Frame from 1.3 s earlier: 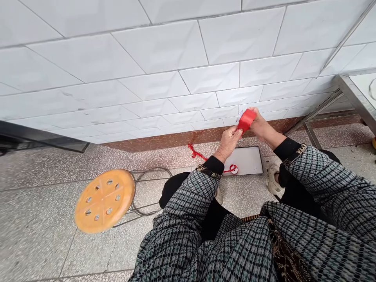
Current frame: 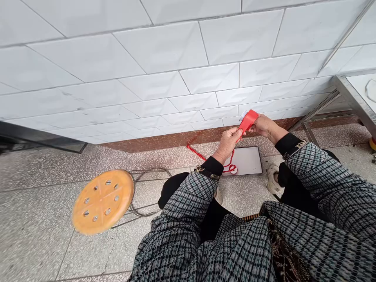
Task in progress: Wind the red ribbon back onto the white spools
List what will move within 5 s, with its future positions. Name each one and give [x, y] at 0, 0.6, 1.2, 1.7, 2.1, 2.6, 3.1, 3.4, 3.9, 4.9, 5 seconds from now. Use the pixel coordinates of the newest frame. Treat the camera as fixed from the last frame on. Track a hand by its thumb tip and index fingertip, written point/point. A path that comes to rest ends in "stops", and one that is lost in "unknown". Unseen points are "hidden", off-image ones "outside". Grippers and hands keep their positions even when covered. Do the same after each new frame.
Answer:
white spool of red ribbon: [250, 119] [247, 123] [244, 126] [243, 127] [251, 116] [254, 113] [255, 113] [253, 115] [250, 118] [245, 127] [245, 126]
left hand: [246, 128]/[245, 135] [247, 132]/[240, 116] [246, 136]/[242, 119] [243, 134]/[242, 128] [243, 128]/[238, 133] [244, 128]/[241, 135] [243, 128]/[241, 134] [245, 128]/[243, 135] [246, 129]/[240, 133] [245, 137]/[240, 120] [245, 136]/[240, 120]
right hand: [242, 121]/[242, 120] [238, 129]/[243, 127] [234, 130]/[232, 130] [240, 129]/[239, 123] [257, 114]/[256, 111] [260, 113]/[259, 110] unknown

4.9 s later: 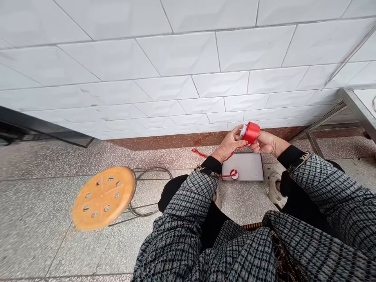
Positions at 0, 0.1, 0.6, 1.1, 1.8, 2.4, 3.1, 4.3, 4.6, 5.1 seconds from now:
white spool of red ribbon: [250, 132] [250, 132] [251, 130] [256, 124] [255, 125] [253, 127] [252, 129] [253, 126] [254, 127] [255, 137]
left hand: [251, 142]/[246, 125] [251, 141]/[245, 125] [252, 138]/[249, 129] [250, 135]/[246, 141] [247, 133]/[243, 140] [251, 134]/[243, 133] [251, 136]/[245, 120] [250, 134]/[245, 133] [249, 134]/[247, 134] [254, 137]/[250, 142]
right hand: [242, 135]/[245, 138] [241, 136]/[242, 140] [250, 130]/[252, 125] [249, 122]/[250, 123] [249, 130]/[249, 128] [246, 134]/[245, 131] [245, 133]/[245, 133] [260, 121]/[258, 121] [262, 122]/[258, 121] [259, 131]/[257, 131]

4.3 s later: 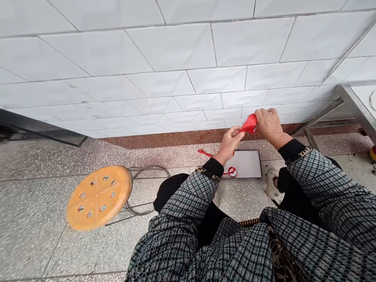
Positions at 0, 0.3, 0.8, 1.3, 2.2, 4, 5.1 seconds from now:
white spool of red ribbon: [251, 124] [251, 124] [252, 135] [261, 137] [319, 110] [274, 109] [256, 131]
left hand: [247, 132]/[242, 130] [247, 131]/[244, 131] [252, 135]/[247, 139] [258, 135]/[251, 140] unknown
right hand: [258, 118]/[256, 118] [260, 119]/[256, 119] [257, 129]/[254, 129] [261, 129]/[260, 130] [332, 106]/[333, 114] [287, 98]/[280, 101] [259, 125]/[257, 127]

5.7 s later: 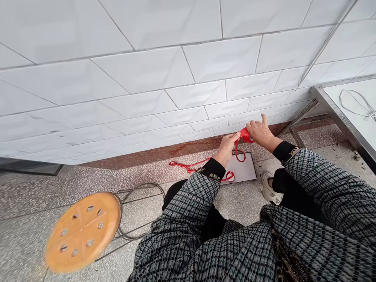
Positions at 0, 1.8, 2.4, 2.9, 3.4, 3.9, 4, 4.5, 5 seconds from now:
white spool of red ribbon: [247, 135] [253, 122] [255, 122] [254, 121] [252, 124] [247, 126] [247, 127] [249, 127] [247, 132]
left hand: [242, 131]/[238, 139] [248, 134]/[245, 137] [250, 130]/[245, 138] [248, 131]/[245, 137] [249, 133]/[243, 139] [245, 135]/[237, 140] stops

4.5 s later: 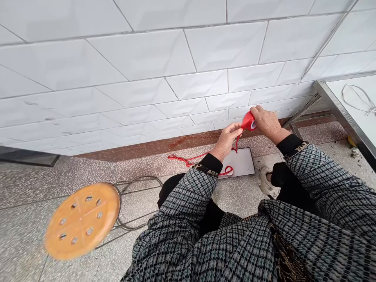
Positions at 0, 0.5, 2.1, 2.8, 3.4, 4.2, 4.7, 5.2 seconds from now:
white spool of red ribbon: [249, 121] [247, 127] [248, 120] [244, 123] [243, 126] [241, 129] [258, 108] [286, 94]
left hand: [245, 129]/[243, 128] [245, 129]/[242, 132] [246, 134]/[242, 141] [242, 132]/[236, 125] [243, 137]/[239, 118] [243, 137]/[239, 125] [240, 138]/[242, 137] unknown

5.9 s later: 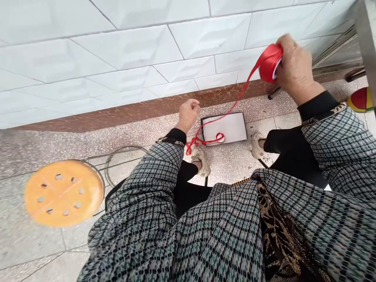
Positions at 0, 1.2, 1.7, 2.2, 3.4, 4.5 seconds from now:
white spool of red ribbon: [271, 63] [230, 96] [229, 96] [187, 102] [202, 145] [220, 149]
left hand: [195, 108]/[196, 103] [222, 77]/[236, 88] [231, 84]/[236, 90] [186, 99]/[190, 98] [205, 150]/[204, 140] [224, 146]/[215, 142]
right hand: [279, 60]/[275, 50] [231, 88]/[223, 79] [230, 86]/[224, 80] [198, 95]/[184, 81] [240, 141]/[241, 143] [241, 131]/[240, 133]

